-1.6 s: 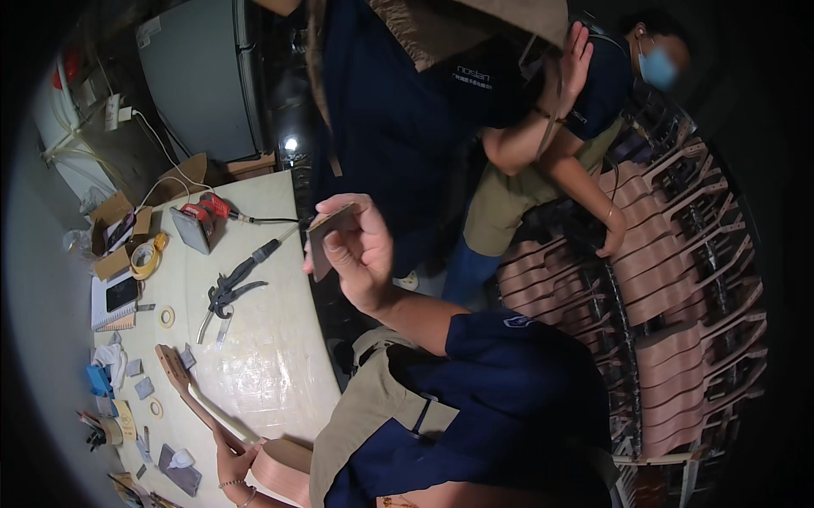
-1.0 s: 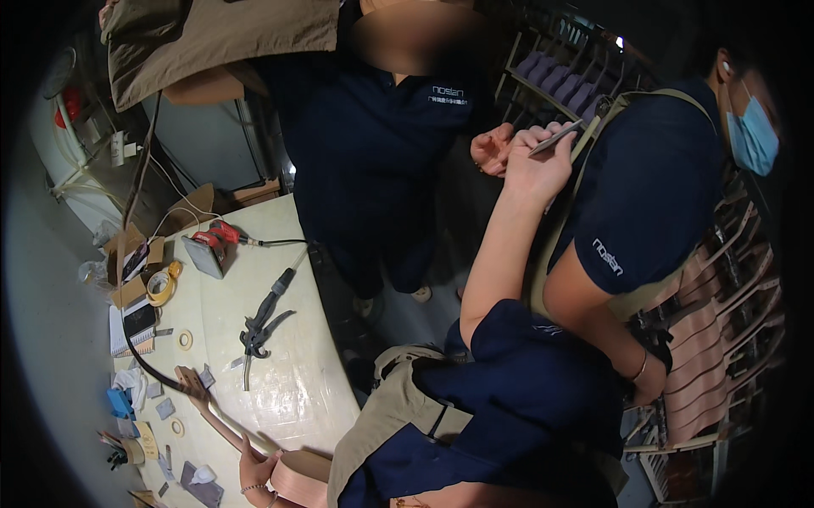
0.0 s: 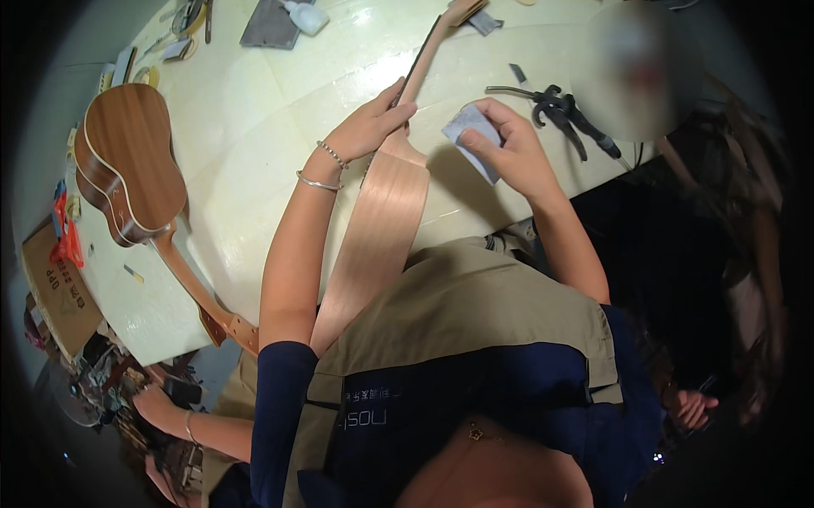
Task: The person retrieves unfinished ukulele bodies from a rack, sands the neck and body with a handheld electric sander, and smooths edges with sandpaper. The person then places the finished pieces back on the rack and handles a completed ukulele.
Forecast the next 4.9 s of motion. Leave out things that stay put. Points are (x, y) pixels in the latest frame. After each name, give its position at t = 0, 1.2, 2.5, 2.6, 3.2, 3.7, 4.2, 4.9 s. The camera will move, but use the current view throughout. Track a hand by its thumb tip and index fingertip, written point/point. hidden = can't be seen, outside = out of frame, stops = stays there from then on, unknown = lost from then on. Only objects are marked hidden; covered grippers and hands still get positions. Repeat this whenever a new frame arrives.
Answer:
gray sandpaper pad: (472, 140) (433, 151) (439, 155) (442, 159) (422, 147) (401, 137) (432, 152) (493, 128)
left hand: (413, 110)/(401, 92) (411, 100)/(411, 89) (404, 98)/(411, 87) (404, 97)/(411, 84) (401, 96)/(407, 84) (398, 91)/(407, 79) (397, 91)/(404, 78) (404, 98)/(414, 112)
right hand: (462, 137)/(463, 120) (412, 162)/(415, 149) (415, 162)/(425, 151) (417, 163)/(428, 152) (408, 162)/(423, 150) (393, 151)/(405, 138) (409, 160)/(419, 147) (472, 128)/(481, 119)

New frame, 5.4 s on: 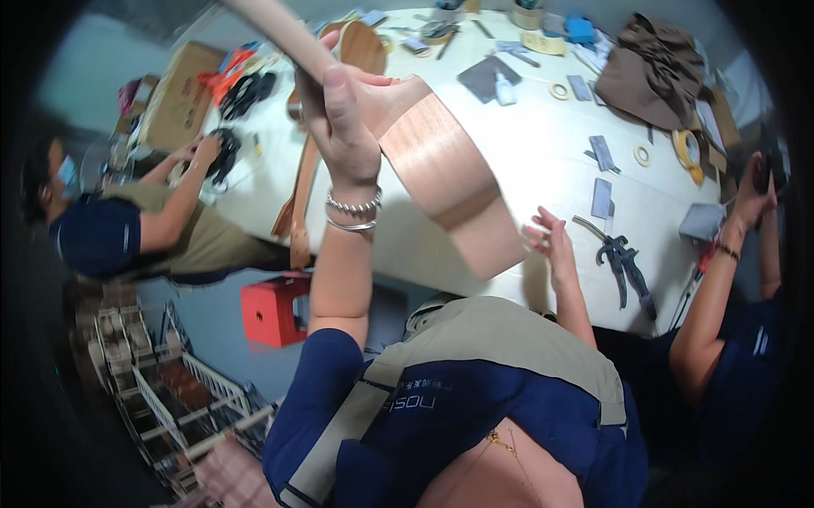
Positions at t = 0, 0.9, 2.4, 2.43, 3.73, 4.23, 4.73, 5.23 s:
unfinished pale wooden ukulele: (407, 121) (344, 282) (371, 304) (373, 304) (485, 246) (540, 219) (540, 212) (545, 215)
left hand: (336, 71)/(338, 41) (273, 309)/(281, 283) (310, 297)/(323, 292) (309, 295)/(323, 293) (442, 237)/(427, 203) (549, 188)/(529, 157) (517, 170)/(485, 137) (537, 86)/(522, 49)
right hand: (563, 217)/(542, 210) (546, 224)/(517, 225) (500, 286)/(502, 213) (500, 285)/(502, 213) (508, 274)/(531, 197) (536, 257)/(560, 187) (611, 182)/(615, 192) (588, 194)/(596, 171)

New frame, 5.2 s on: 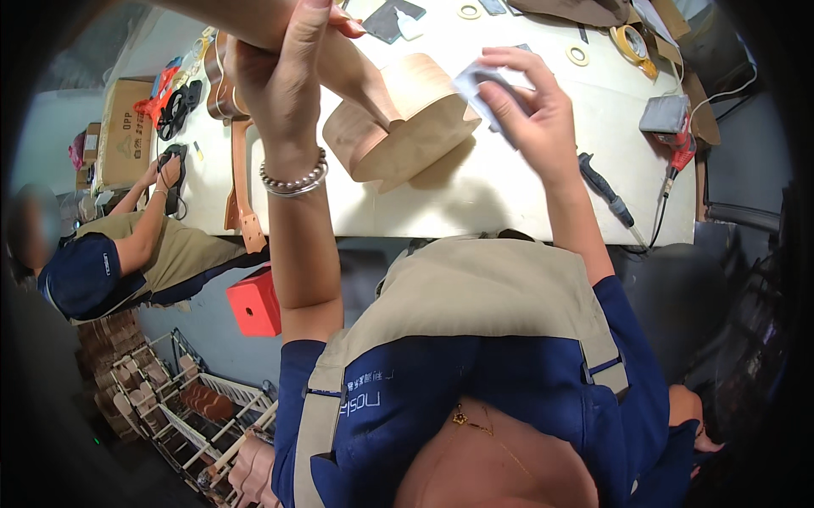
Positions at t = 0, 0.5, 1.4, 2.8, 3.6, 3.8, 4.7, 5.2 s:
unfinished pale wooden ukulele: (394, 112) (412, 104) (410, 97) (405, 109) (386, 102) (388, 103) (384, 112) (390, 107)
gray sandpaper pad: (487, 91) (459, 97) (485, 99) (436, 57) (434, 73) (427, 49) (431, 84) (429, 62)
right hand: (482, 89)/(485, 64) (457, 145)/(449, 107) (487, 153)/(472, 109) (437, 143)/(421, 79) (441, 145)/(424, 88) (437, 143)/(421, 80) (431, 149)/(416, 91) (425, 140)/(427, 79)

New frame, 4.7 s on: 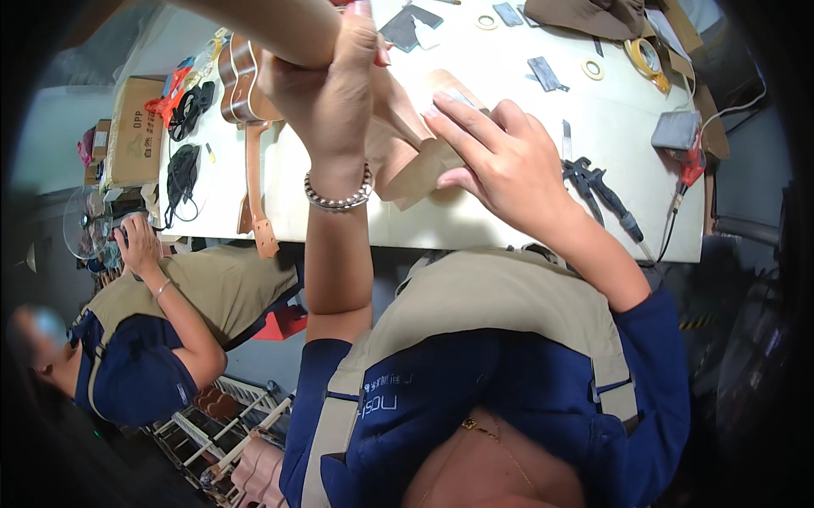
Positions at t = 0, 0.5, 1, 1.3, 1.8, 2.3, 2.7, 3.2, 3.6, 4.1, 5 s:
unfinished pale wooden ukulele: (407, 135) (412, 129) (423, 136) (423, 134) (386, 146) (339, 220) (337, 232) (335, 243) (333, 238) (338, 230) (345, 222)
gray sandpaper pad: (452, 102) (450, 80) (452, 78) (436, 84) (568, 107) stops
left hand: (365, 3)/outside outside outside outside (290, 94)/(290, 73) (269, 263)/(272, 214) (263, 277)/(256, 241) (268, 285)/(266, 252) (270, 279)/(274, 250) (283, 269)/(298, 241) (281, 266)/(287, 235)
right hand: (449, 168)/(437, 109) (444, 159)/(448, 96) (461, 153)/(448, 104) (460, 147)/(437, 93) (562, 126)/(565, 88) (489, 174)/(487, 150) (510, 149)/(486, 151) (521, 152)/(488, 149) (532, 152)/(489, 142) (538, 152)/(475, 129) (551, 131)/(505, 134)

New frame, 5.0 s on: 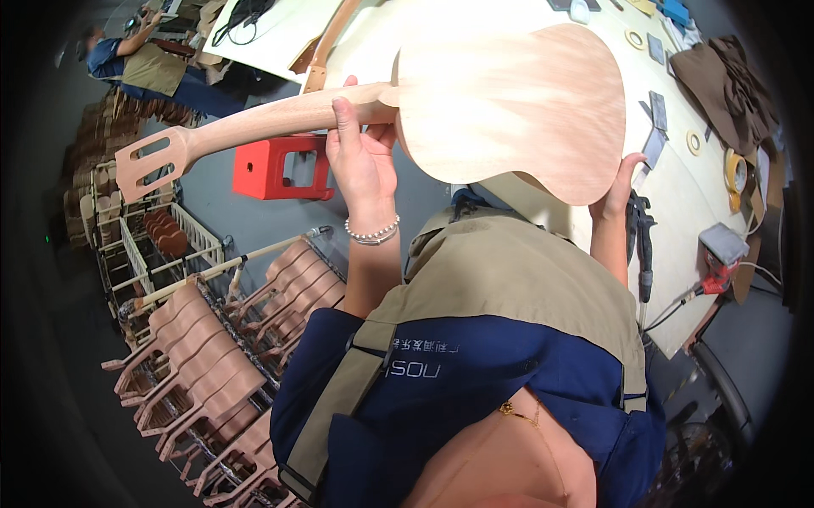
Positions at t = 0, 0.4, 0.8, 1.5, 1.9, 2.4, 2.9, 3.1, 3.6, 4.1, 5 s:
unfinished pale wooden ukulele: (420, 102) (433, 125) (478, 135) (495, 138) (497, 133) (502, 115) (468, 106) (468, 108) (307, 163) (278, 225) (400, 197)
left hand: (334, 103)/(354, 81) (290, 132)/(345, 70) (316, 128)/(392, 71) (448, 108)/(400, 65) (437, 102)/(408, 62) (332, 111)/(341, 54) (323, 122)/(328, 63) (332, 130)/(331, 70) (276, 120)/(257, 106) (248, 181)/(230, 173) (471, 181)/(450, 180)
right hand: (641, 154)/(598, 128) (582, 178)/(594, 148) (596, 169)/(603, 143) (620, 155)/(608, 127) (633, 157)/(608, 132) (636, 160)/(608, 134) (617, 157)/(587, 142) (597, 158)/(565, 154) (587, 138)/(540, 140) (551, 130)/(509, 141) (643, 150)/(651, 160)

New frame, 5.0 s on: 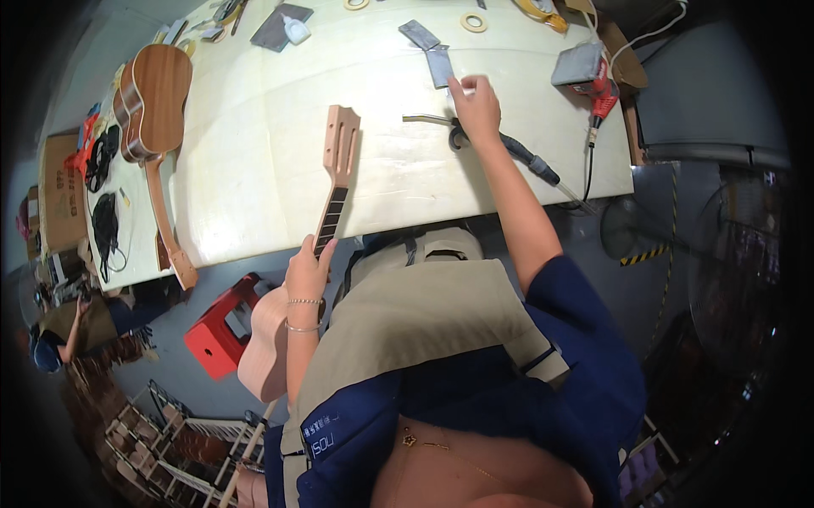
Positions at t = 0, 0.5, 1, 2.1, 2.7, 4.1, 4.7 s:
unfinished pale wooden ukulele: (295, 295) (297, 309) (284, 304) (297, 300) (298, 298) (294, 299) (243, 358)
gray sandpaper pad: (440, 67) (346, 122) (339, 148) (323, 157) (325, 148) (336, 89) (232, 138)
left hand: (333, 241)/(321, 251) (345, 244)/(327, 254) (341, 243)/(323, 258) (333, 242)/(326, 258) (324, 238)/(319, 257) (319, 244)/(313, 261) (272, 320)/(272, 324)
right hand: (449, 87)/(464, 86) (364, 142)/(344, 127) (357, 165)/(335, 154) (344, 172)/(316, 162) (340, 167)/(316, 145) (341, 111)/(333, 89) (216, 152)/(202, 168)

